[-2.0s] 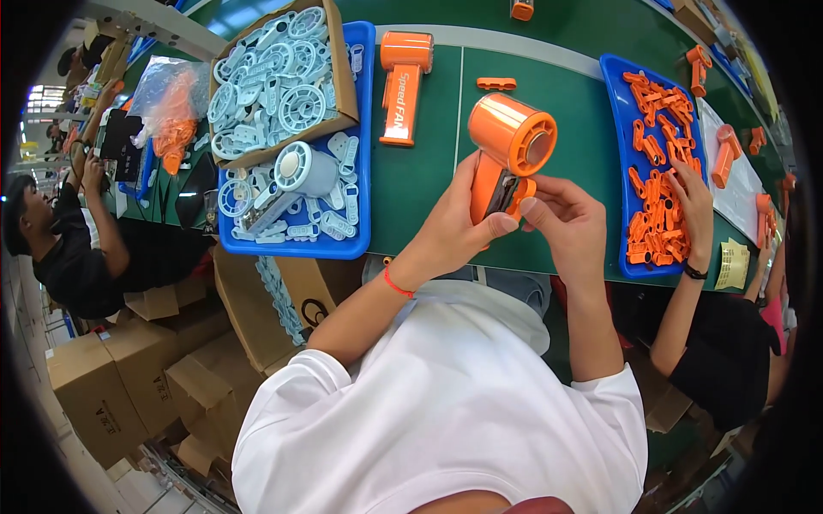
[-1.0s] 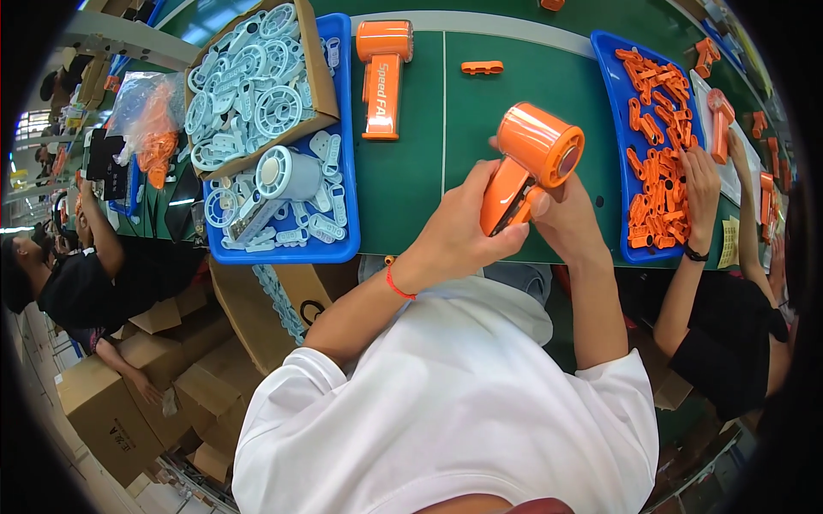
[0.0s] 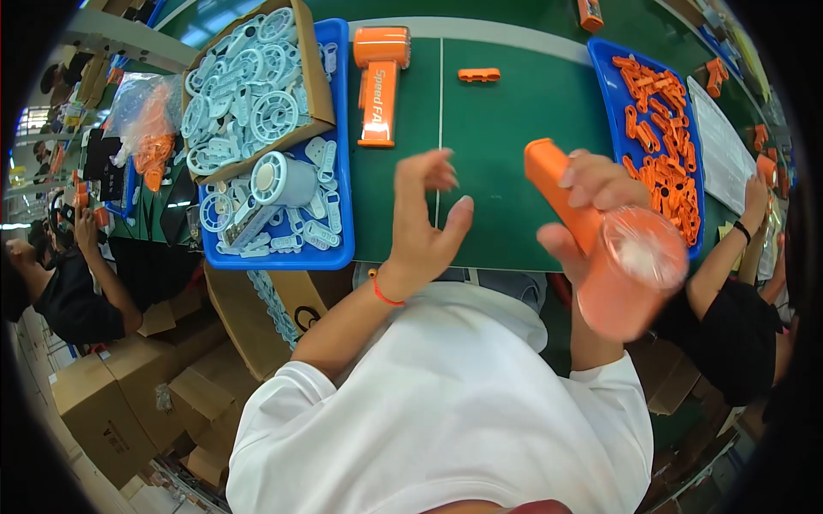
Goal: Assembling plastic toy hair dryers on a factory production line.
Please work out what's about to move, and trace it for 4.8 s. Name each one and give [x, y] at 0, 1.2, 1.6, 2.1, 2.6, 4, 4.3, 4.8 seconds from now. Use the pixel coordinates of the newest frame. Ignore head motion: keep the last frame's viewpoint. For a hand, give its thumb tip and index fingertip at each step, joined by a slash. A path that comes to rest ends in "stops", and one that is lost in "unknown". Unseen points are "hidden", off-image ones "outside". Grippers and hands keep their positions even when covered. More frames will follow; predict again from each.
orange handheld fan body: [598, 231] [497, 203] [501, 198] [524, 169] [524, 134] hidden hidden hidden
orange handheld fan body: hidden hidden hidden hidden outside outside [369, 38] [459, 162]
small orange handle cover: hidden hidden hidden [533, 212] [525, 164] hidden hidden hidden
left hand: [470, 207]/[454, 162] [508, 228]/[506, 192] [497, 207]/[503, 188] [535, 244]/[508, 167] [543, 173]/[521, 125] outside [437, 79]/[410, 45] [489, 224]/[461, 167]
right hand: [559, 241]/[579, 195] [521, 233]/[520, 189] [522, 225]/[524, 188] [520, 225]/[526, 171] [528, 197]/[531, 150] [543, 185]/[538, 170] [536, 182]/[529, 169] [531, 200]/[529, 167]

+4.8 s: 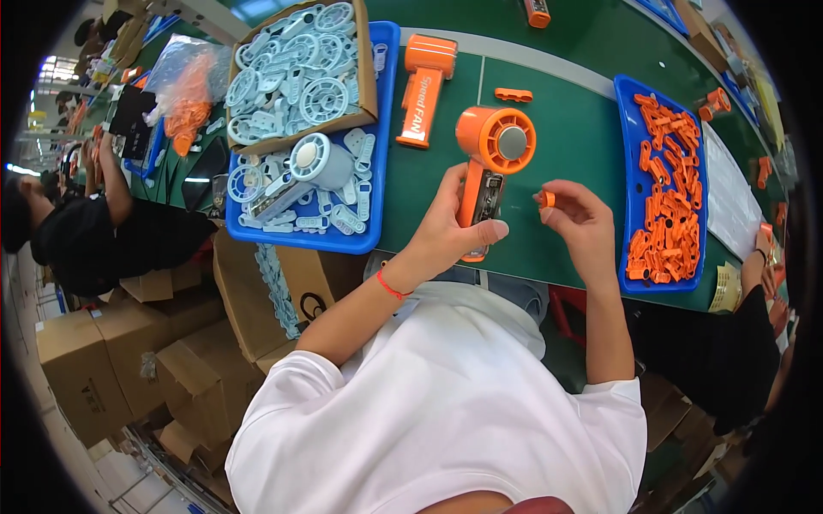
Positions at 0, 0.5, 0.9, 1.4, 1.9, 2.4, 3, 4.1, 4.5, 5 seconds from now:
orange handheld fan body: [489, 167] [518, 170] [530, 175] [528, 174] [537, 173] [554, 185] [539, 166] [552, 175] [584, 213] [499, 196]
small orange handle cover: [547, 199] [523, 210] [529, 216] [529, 212] [529, 211] [537, 229] [533, 207] [539, 208] hidden hidden
left hand: [506, 229]/[484, 175] [520, 237]/[487, 163] [527, 243]/[500, 166] [523, 238]/[499, 171] [525, 234]/[507, 175] [539, 253]/[526, 183] [526, 228]/[512, 165] [532, 234]/[530, 187] [491, 216]/[487, 181] [531, 263]/[544, 248]
right hand: [545, 214]/[547, 184] [526, 211]/[532, 193] [532, 210]/[535, 199] [530, 208]/[536, 202] [527, 206]/[536, 192] [560, 213]/[536, 161] [531, 195]/[534, 192] [549, 206]/[527, 166] [541, 202]/[556, 195] [516, 219]/[508, 174]

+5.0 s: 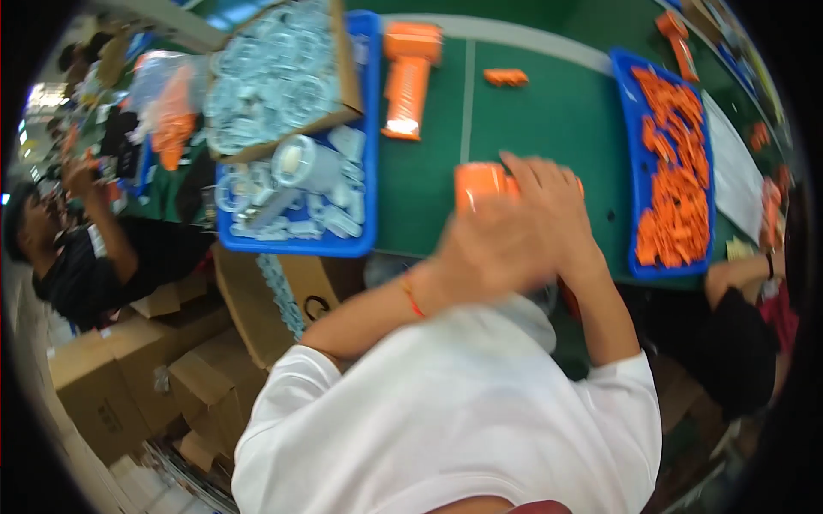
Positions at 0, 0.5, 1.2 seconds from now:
orange handheld fan body: [502, 186] [525, 191] [520, 187]
left hand: [539, 257]/[553, 241] [531, 217]/[536, 182] [518, 204]/[529, 180]
right hand: [521, 207]/[509, 160] [548, 224]/[545, 176] [544, 214]/[546, 173]

